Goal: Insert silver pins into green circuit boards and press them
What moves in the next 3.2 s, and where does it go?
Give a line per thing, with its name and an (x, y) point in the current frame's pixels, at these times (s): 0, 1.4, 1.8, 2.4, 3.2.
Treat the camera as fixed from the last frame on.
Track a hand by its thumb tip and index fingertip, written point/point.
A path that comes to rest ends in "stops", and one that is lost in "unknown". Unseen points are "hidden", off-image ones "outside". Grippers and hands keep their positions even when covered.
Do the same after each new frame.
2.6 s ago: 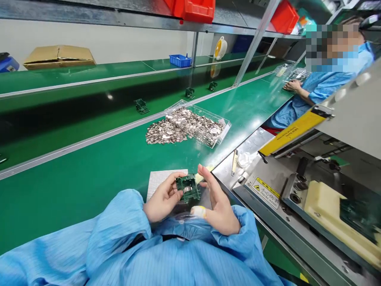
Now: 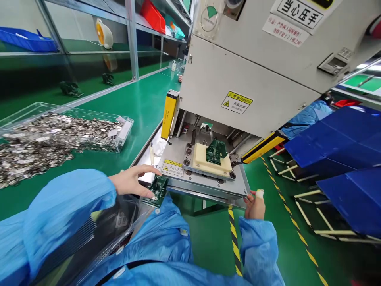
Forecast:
crumpled white tissue: hidden hidden hidden (133, 162) (10, 216)
right hand: (261, 191)/(253, 193) (125, 142)/(134, 137) unknown

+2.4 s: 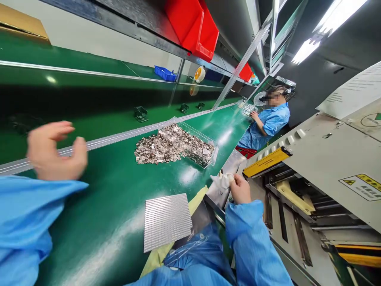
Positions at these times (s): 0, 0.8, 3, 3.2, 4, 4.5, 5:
green circuit board: hidden hidden outside (95, 186) (124, 185) stops
crumpled white tissue: (221, 186) (190, 197) (191, 166) stops
right hand: (227, 171)/(228, 178) (192, 195)/(188, 190) unknown

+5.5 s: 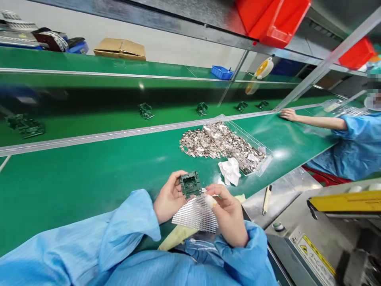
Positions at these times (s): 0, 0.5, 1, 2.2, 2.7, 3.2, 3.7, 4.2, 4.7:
green circuit board: (190, 184) (197, 197) (197, 200) (200, 198) (211, 192) (211, 193) (216, 199) stops
small silver pin: (204, 191) (206, 203) (203, 203) hidden hidden hidden hidden hidden hidden
left hand: (195, 198)/(186, 175) (204, 211)/(200, 188) (198, 202)/(198, 191) (214, 211)/(206, 193) (223, 205)/(216, 188) (223, 206)/(215, 188) (221, 207)/(219, 192) stops
right hand: (207, 199)/(207, 200) (209, 210)/(206, 205) (206, 207)/(204, 203) (237, 228)/(234, 223) (216, 225)/(208, 234) (221, 233)/(218, 233) (226, 211)/(225, 209) (223, 207)/(221, 205) (226, 208)/(229, 206)

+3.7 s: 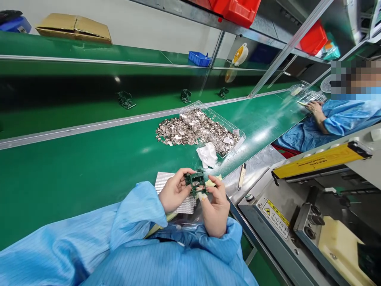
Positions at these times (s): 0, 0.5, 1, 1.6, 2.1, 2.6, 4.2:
green circuit board: (370, 261) (370, 261) (370, 261) (370, 261) (370, 261) outside hidden
green circuit board: (196, 183) (197, 183) (196, 184) (195, 187) (271, 256) outside (362, 260)
left hand: (196, 187)/(194, 174) (195, 187)/(195, 175) (196, 188)/(196, 176) (197, 193)/(199, 180) (281, 255)/(293, 229) outside unknown
right hand: (201, 190)/(200, 189) (199, 187)/(196, 186) (201, 188)/(204, 185) (202, 191)/(208, 190) outside/(340, 272) outside unknown

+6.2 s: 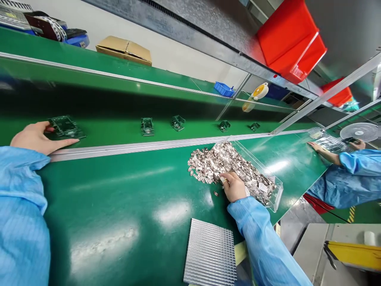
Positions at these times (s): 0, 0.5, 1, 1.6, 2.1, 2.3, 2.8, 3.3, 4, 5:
green circuit board: (65, 127) (149, 167) (227, 247) (229, 257) (225, 257) (223, 258) (228, 271) (230, 242) (228, 244) (233, 248)
small silver pin: hidden (240, 212) (245, 267) (232, 264) (231, 263) (229, 264) (235, 277) hidden hidden hidden
left hand: (79, 144)/(61, 133) (160, 185)/(146, 167) (239, 273)/(222, 226) (234, 278)/(227, 242) (230, 265)/(222, 243) (228, 265)/(221, 245) (230, 279)/(225, 253) (238, 254)/(226, 228) (233, 253)/(225, 228) (229, 254)/(230, 234)
right hand: (222, 178)/(219, 177) (246, 219)/(240, 210) (254, 278)/(250, 273) (233, 270)/(233, 266) (231, 268)/(232, 262) (226, 267)/(230, 262) (233, 278)/(239, 277) (232, 280)/(220, 284) (226, 279)/(221, 283) (236, 256)/(234, 254)

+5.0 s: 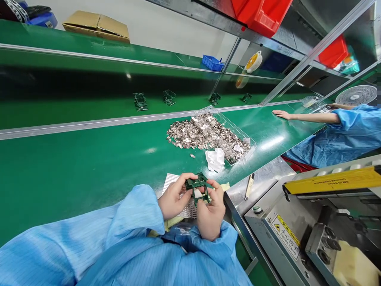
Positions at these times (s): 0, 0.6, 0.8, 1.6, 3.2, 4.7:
green circuit board: hidden hidden hidden outside hidden (99, 100)
green circuit board: (198, 188) (198, 191) (205, 202) outside hidden hidden
left hand: (194, 191)/(197, 179) (194, 192)/(197, 181) (204, 204)/(206, 190) outside unknown
right hand: (200, 193)/(198, 191) (207, 196)/(213, 184) (210, 218)/(223, 187) outside unknown

